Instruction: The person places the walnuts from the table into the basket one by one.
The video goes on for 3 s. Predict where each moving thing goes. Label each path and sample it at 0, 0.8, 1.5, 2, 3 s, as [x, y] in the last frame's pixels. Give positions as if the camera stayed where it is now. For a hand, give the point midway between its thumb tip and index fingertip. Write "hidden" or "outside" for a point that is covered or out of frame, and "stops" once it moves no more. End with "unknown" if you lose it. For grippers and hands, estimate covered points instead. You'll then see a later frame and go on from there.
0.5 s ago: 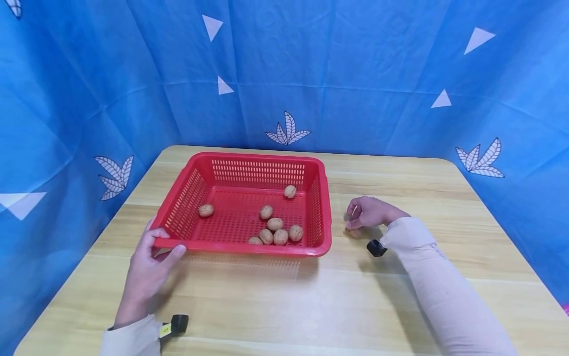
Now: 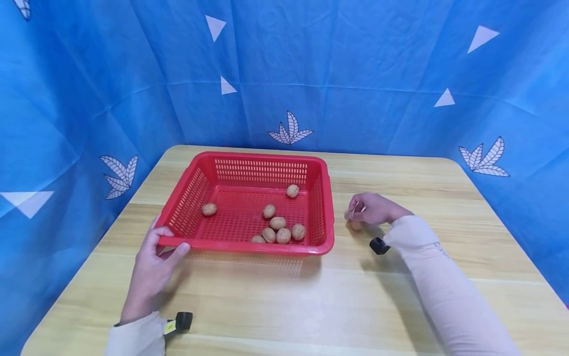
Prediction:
light brown walnut: [356, 223] [351, 199] [337, 182] [323, 179] [293, 221]
right hand: [348, 217] [345, 195] [329, 178] [314, 173] [302, 176]

